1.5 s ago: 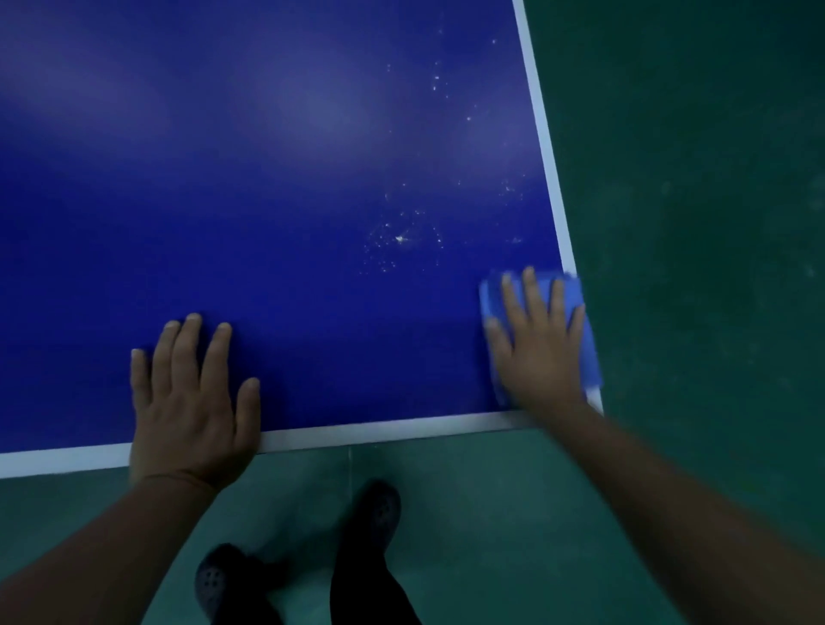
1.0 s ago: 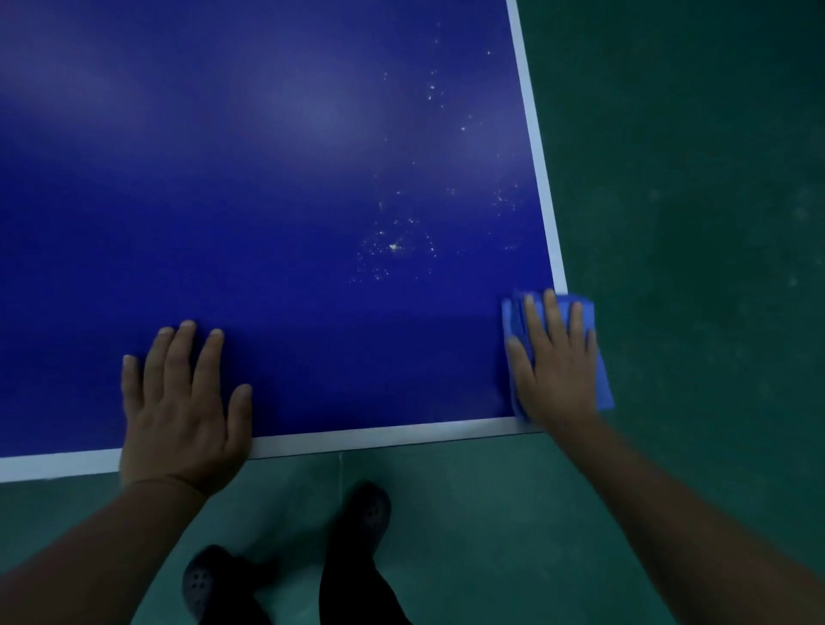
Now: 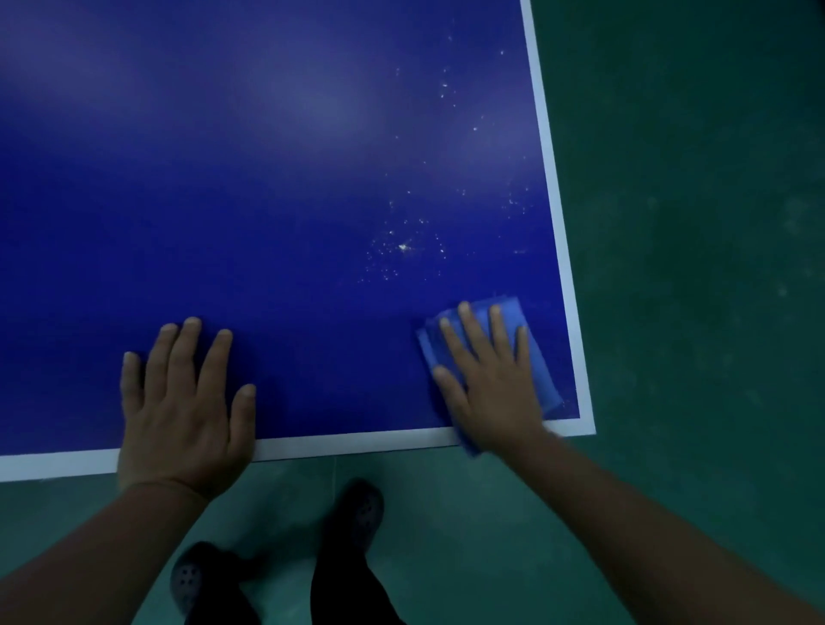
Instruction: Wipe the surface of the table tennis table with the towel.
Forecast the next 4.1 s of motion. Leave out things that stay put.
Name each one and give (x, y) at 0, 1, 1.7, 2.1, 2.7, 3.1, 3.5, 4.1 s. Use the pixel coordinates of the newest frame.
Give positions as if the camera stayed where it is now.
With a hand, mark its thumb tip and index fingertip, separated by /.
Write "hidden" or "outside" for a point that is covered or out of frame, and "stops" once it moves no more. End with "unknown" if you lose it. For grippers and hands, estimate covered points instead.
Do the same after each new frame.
blue towel: (489, 370) (537, 325) (640, 442) (563, 394) (482, 349) (499, 351) (460, 384) (532, 235)
right hand: (439, 365)/(446, 314) (529, 311)/(534, 284) (633, 417)/(628, 406) (538, 379)/(531, 373) (453, 341)/(457, 315) (474, 346)/(470, 325) (440, 389)/(425, 352) (524, 216)/(534, 193)

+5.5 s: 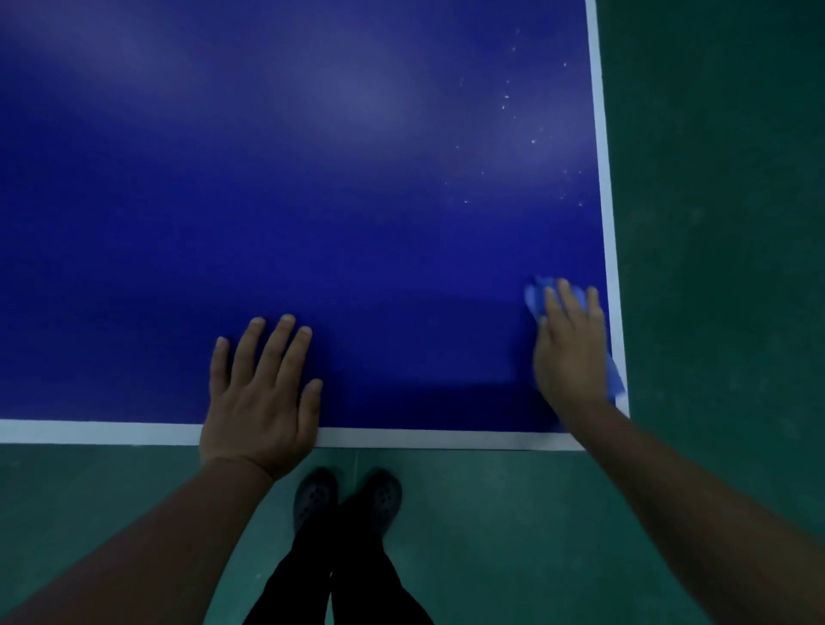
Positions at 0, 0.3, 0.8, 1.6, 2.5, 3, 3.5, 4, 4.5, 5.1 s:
blue towel: (572, 339) (403, 307) (597, 335) (580, 217) (567, 173) (437, 248) (472, 175) (552, 165) (574, 60) (572, 70)
left hand: (311, 376)/(295, 332) (303, 373)/(275, 326) (316, 381)/(282, 345) (486, 354)/(443, 327) (485, 352)/(445, 327) (484, 350)/(444, 331) (482, 353)/(443, 330) (480, 355)/(440, 328) (515, 287)/(460, 299) (509, 177)/(464, 190)
right hand: (550, 323)/(550, 296) (373, 320)/(362, 289) (575, 324)/(571, 302) (558, 217)/(546, 183) (552, 169)/(541, 144) (431, 270)/(395, 241) (443, 174)/(430, 148) (529, 157)/(521, 126) (559, 55)/(545, 34) (550, 79)/(528, 59)

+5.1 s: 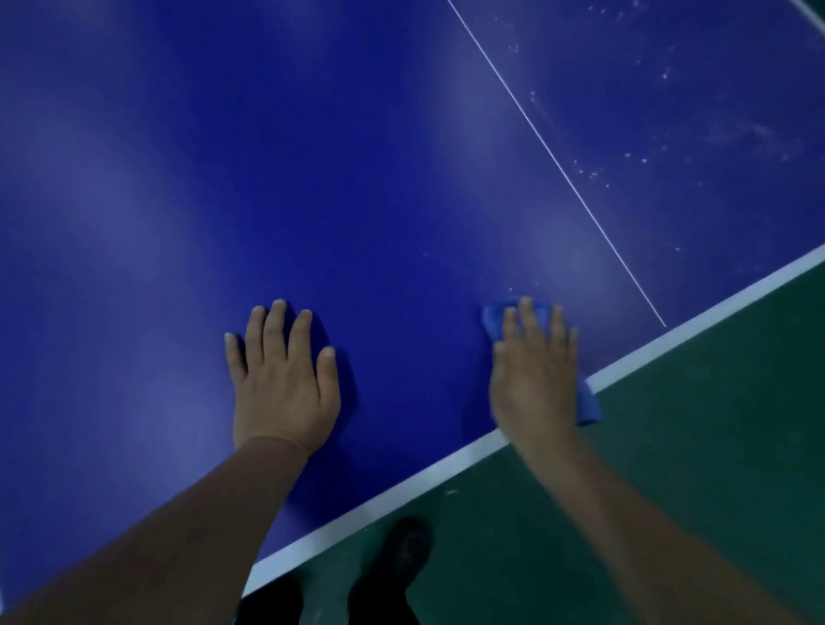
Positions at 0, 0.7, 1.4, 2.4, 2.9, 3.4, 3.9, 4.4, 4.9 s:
blue towel: (539, 363) (615, 295) (503, 339) (583, 318) (550, 284) (522, 146) (488, 90) (525, 173) (612, 249)
left hand: (322, 349)/(297, 318) (317, 345)/(292, 316) (319, 349)/(291, 318) (319, 350)/(293, 315) (414, 273)/(397, 239) (421, 273)/(402, 244) (421, 273)/(401, 245) (419, 270)/(397, 243) (420, 268)/(397, 238)
right hand: (506, 344)/(513, 310) (596, 265)/(616, 254) (473, 323)/(481, 292) (555, 297)/(569, 267) (517, 267)/(526, 241) (498, 124)/(504, 110) (461, 80)/(468, 58) (497, 155)/(510, 135) (594, 225)/(607, 208)

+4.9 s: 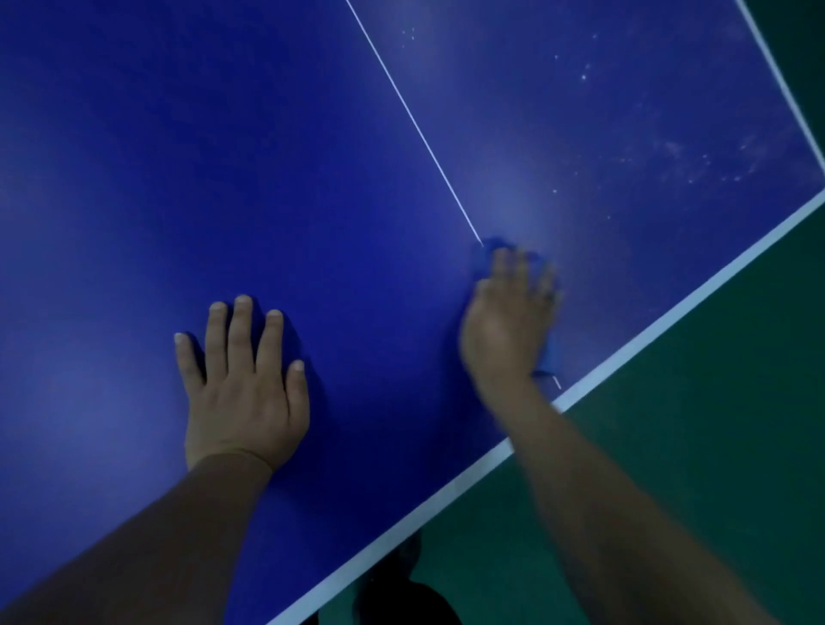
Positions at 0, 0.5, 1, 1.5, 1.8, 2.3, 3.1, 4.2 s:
blue towel: (516, 308) (564, 333) (660, 285) (682, 255) (693, 241) (703, 239) (618, 185) (553, 122)
left hand: (290, 360)/(262, 315) (292, 359)/(262, 313) (483, 375)/(439, 337) (497, 366)/(453, 338) stops
right hand: (497, 282)/(513, 256) (544, 308)/(558, 280) (637, 265)/(644, 237) (665, 236)/(663, 210) (672, 230)/(662, 204) (684, 225)/(677, 201) (589, 171)/(586, 140) (530, 115)/(520, 84)

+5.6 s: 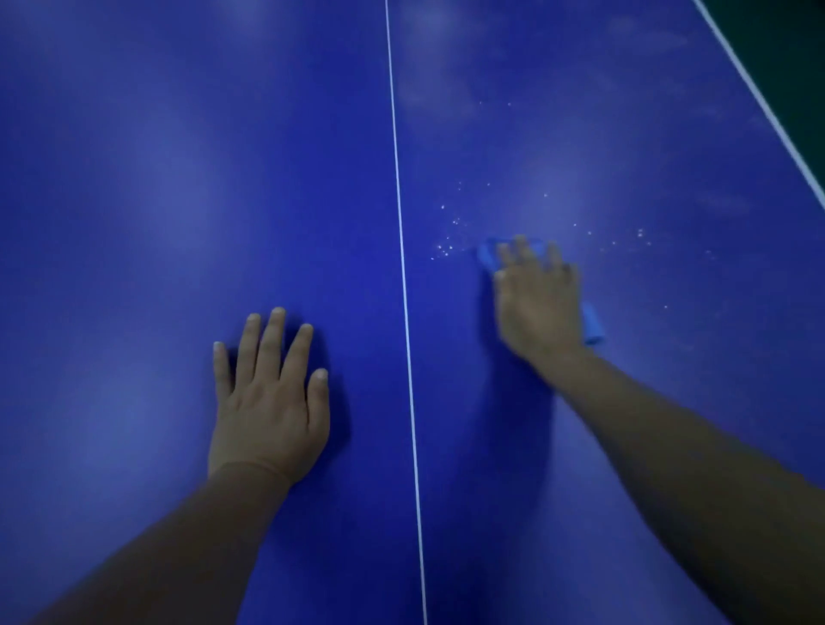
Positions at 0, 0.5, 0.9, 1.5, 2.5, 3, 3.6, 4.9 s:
blue towel: (539, 292) (514, 313) (539, 318) (452, 306) (511, 214) (538, 212) (540, 379) (538, 228)
left hand: (316, 370)/(298, 328) (316, 372)/(300, 332) (315, 370)/(299, 330) (315, 371)/(300, 332) (317, 374)/(301, 335) (317, 374)/(300, 336) (322, 367)/(298, 332) (388, 424)/(362, 387)
right hand: (511, 275)/(514, 250) (483, 306)/(481, 277) (503, 310)/(503, 283) (406, 291)/(414, 263) (482, 207)/(480, 183) (508, 202)/(506, 179) (526, 427)/(488, 401) (510, 225)/(499, 197)

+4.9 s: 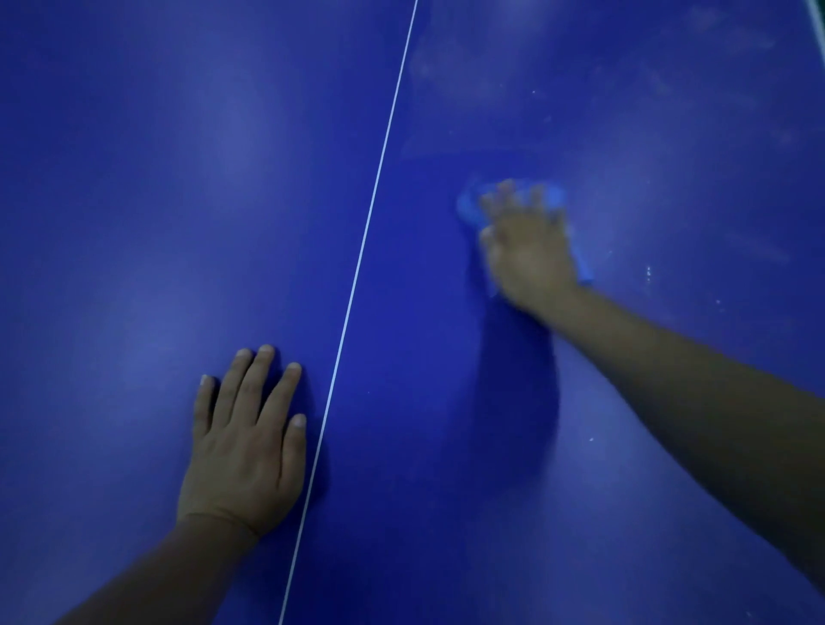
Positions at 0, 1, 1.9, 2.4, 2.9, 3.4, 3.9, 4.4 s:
blue towel: (522, 237) (494, 279) (539, 388) outside outside outside outside outside
left hand: (294, 415)/(287, 370) (297, 413)/(290, 369) (237, 501)/(243, 444) outside outside outside outside outside
right hand: (489, 229)/(488, 195) (464, 291)/(447, 256) (499, 387)/(491, 342) outside/(491, 590) outside/(521, 612) outside/(369, 572) outside/(471, 568) outside/(660, 624)

